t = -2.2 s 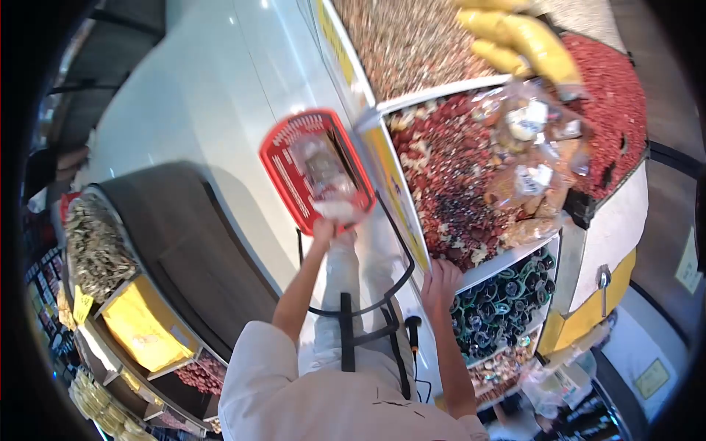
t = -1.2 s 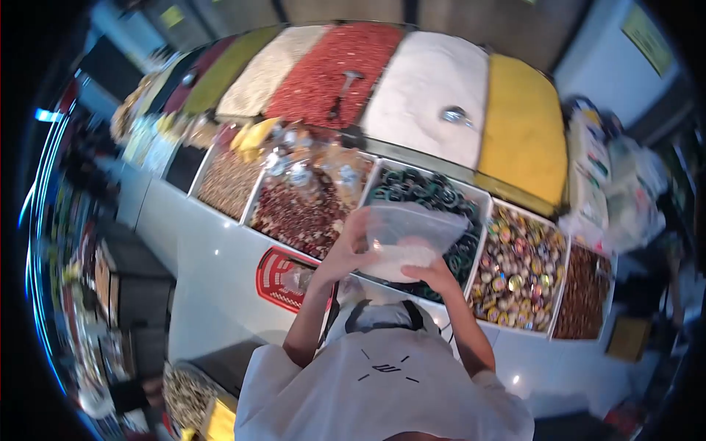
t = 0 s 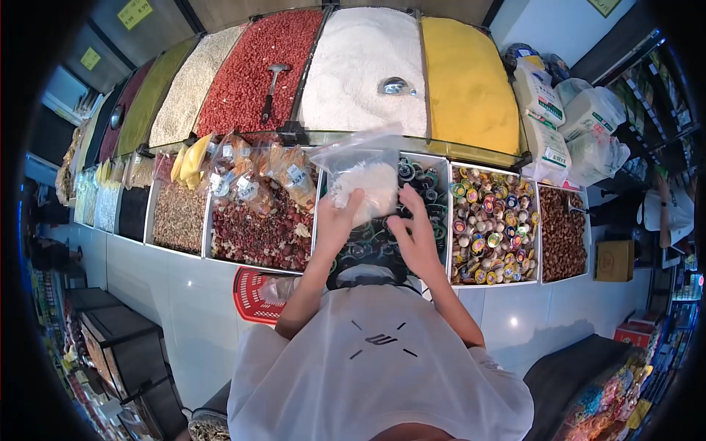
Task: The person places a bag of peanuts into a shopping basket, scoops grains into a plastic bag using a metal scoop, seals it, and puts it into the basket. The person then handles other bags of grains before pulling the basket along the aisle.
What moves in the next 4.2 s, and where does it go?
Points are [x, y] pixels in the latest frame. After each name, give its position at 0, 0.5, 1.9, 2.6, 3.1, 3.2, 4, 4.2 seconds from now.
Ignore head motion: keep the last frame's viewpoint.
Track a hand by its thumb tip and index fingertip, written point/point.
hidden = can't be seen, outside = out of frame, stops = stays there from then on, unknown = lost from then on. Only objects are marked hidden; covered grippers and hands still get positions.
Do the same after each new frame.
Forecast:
clear zip bag of white rice: [362, 179] [396, 187] [370, 221] [369, 221] [375, 219] [382, 216] [352, 178] [354, 165]
left hand: [362, 193]/[360, 182] [362, 193]/[351, 167] [367, 216]/[369, 213] [367, 217]/[369, 216] [372, 214]/[367, 215] [377, 215]/[371, 216] [371, 216]/[366, 184] [366, 185]/[364, 167]
right hand: [394, 217]/[406, 188] [391, 215]/[392, 195] [394, 213]/[394, 209] [393, 215]/[394, 209] [386, 218]/[396, 223] [381, 211]/[377, 228] [372, 169]/[363, 189] [379, 162]/[380, 165]

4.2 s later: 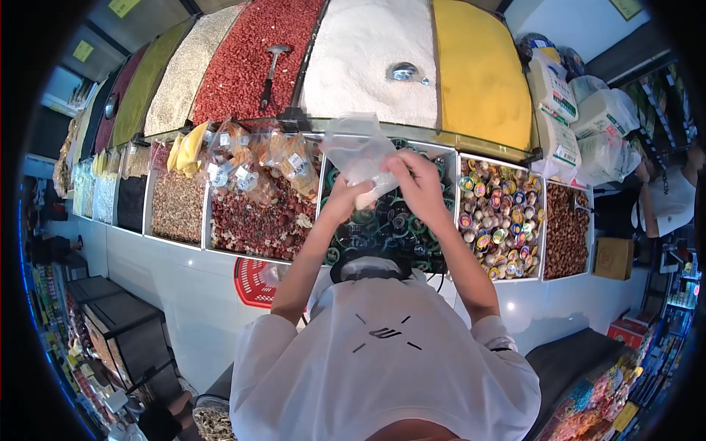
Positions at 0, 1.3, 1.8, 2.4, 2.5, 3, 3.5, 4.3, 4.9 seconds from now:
red wheeled shopping basket: [263, 282] [263, 282] [263, 282] [263, 282] [263, 282] [263, 282] [276, 287] [249, 291] [216, 293]
clear zip bag of white rice: [360, 158] [375, 64] [380, 47] [382, 48] [384, 45] [381, 68] stops
left hand: [373, 184]/[371, 163] [348, 48]/[349, 45] [346, 23]/[350, 21] [351, 26]/[353, 22] [353, 30]/[355, 23] [294, 247]/[288, 240] [318, 311]/[311, 307] [293, 295]/[291, 295] [256, 298]/[254, 300]
right hand: [389, 165]/[390, 167] [400, 49]/[394, 43] [409, 23]/[404, 18] [410, 31]/[403, 23] [413, 35]/[408, 25] [423, 228]/[423, 220] [375, 270]/[376, 266] [399, 263]/[389, 267] [410, 254]/[396, 258]

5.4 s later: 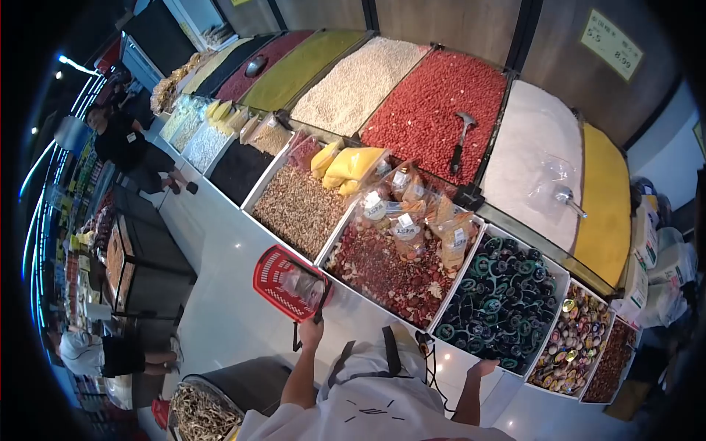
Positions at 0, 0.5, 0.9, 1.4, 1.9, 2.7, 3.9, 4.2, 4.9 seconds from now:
red wheeled shopping basket: [291, 283] [283, 271] [273, 276] [268, 274] [286, 280] stops
clear zip bag of red peanuts: hidden hidden hidden hidden [294, 281] [304, 288] [259, 267] [270, 271] [357, 264]
left hand: [321, 317]/[318, 323] [332, 313]/[328, 316] [339, 324]/[335, 326] [325, 314]/[332, 322] [308, 310]/[309, 314] [313, 306]/[313, 306] [268, 293]/[267, 290] [267, 286]/[270, 281] [324, 305]/[315, 300]
right hand: [499, 357]/[490, 354] [502, 360]/[490, 358] [428, 340]/[429, 349] [292, 259]/[288, 248] [303, 261]/[304, 253] [314, 263]/[323, 256] [293, 269]/[286, 249] [306, 294]/[290, 265] [364, 290]/[365, 272]

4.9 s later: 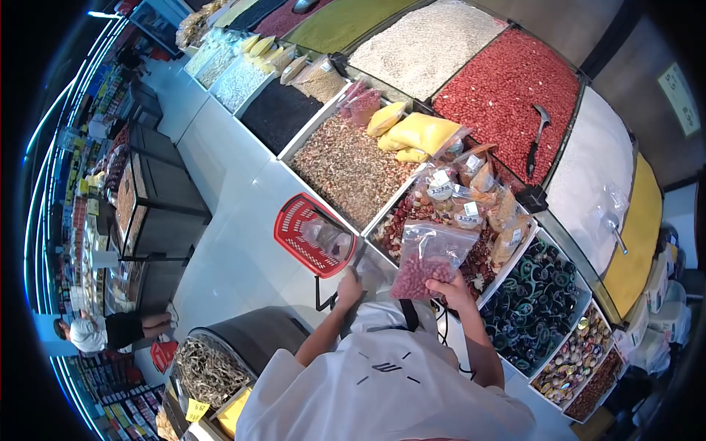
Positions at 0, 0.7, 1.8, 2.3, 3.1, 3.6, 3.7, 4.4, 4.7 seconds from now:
red wheeled shopping basket: [316, 235] [299, 220] [314, 201] stops
clear zip bag of red peanuts: [431, 260] [437, 257] [459, 216] [466, 176] [436, 221] [430, 231] [430, 231] [440, 216] [453, 194]
left hand: [364, 279]/[354, 271] [329, 250]/[322, 247] [439, 239]/[451, 221] [441, 208]/[448, 191] [434, 205]/[437, 203] [425, 215]/[431, 214] [424, 216]/[428, 214] [439, 191]/[438, 184] [435, 190]/[447, 167]
right hand: [427, 284]/[429, 263] [428, 276]/[435, 259] [451, 243]/[472, 222] [428, 226]/[476, 206] [454, 226]/[453, 223] [450, 237]/[451, 233] [452, 236]/[456, 234] [449, 232]/[440, 240] [472, 200]/[458, 207]

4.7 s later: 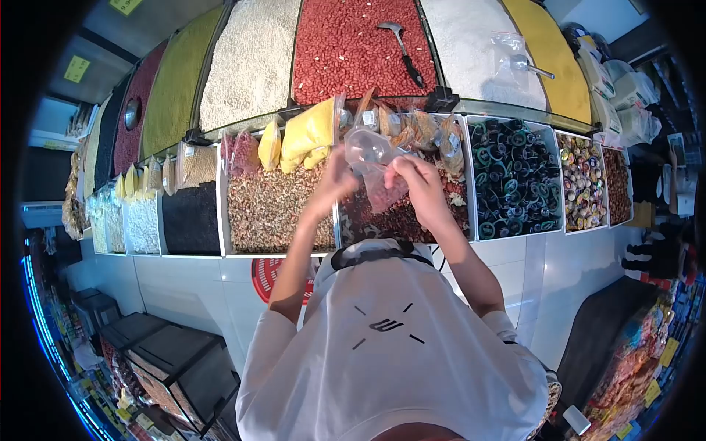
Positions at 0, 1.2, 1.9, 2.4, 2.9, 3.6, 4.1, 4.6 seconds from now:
red wheeled shopping basket: [274, 279] [274, 279] [274, 279] [274, 279] [279, 312] [211, 348] [184, 324] [166, 287]
clear zip bag of red peanuts: [376, 168] [369, 38] [384, 54] stops
left hand: [360, 177]/[352, 146] [345, 51]/[340, 50] [319, 67]/[309, 61] [334, 312]/[328, 310] [324, 311]/[323, 312] [303, 338]/[302, 335] [255, 322]/[257, 323] [230, 297]/[232, 296]
right hand: [397, 161]/[391, 177] [392, 47]/[390, 49] [412, 62]/[420, 45] [411, 221]/[406, 217] [335, 312]/[317, 305] [306, 332]/[303, 326] [258, 321]/[259, 316] [228, 294]/[227, 290]

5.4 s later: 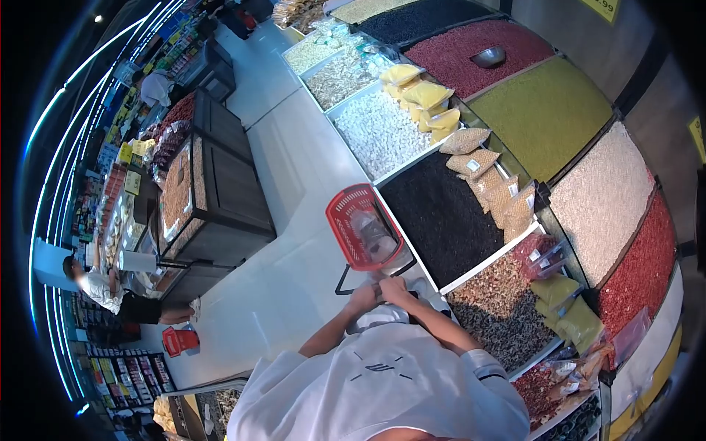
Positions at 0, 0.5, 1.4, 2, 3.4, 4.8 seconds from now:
red wheeled shopping basket: [365, 227] [360, 218] [338, 187] [347, 203] [347, 203] [364, 234]
clear zip bag of pale grains: hidden hidden hidden [350, 205] [359, 223] [472, 350]
left hand: [383, 295]/[382, 288] [381, 291]/[380, 286] [349, 260]/[347, 258] [335, 227]/[335, 231] [367, 226]/[368, 229] [397, 289]/[395, 280]
right hand: [384, 291]/[385, 288] [383, 286]/[384, 284] [363, 193]/[361, 176] [365, 181]/[364, 168] [382, 190]/[389, 183] [450, 356]/[460, 346]

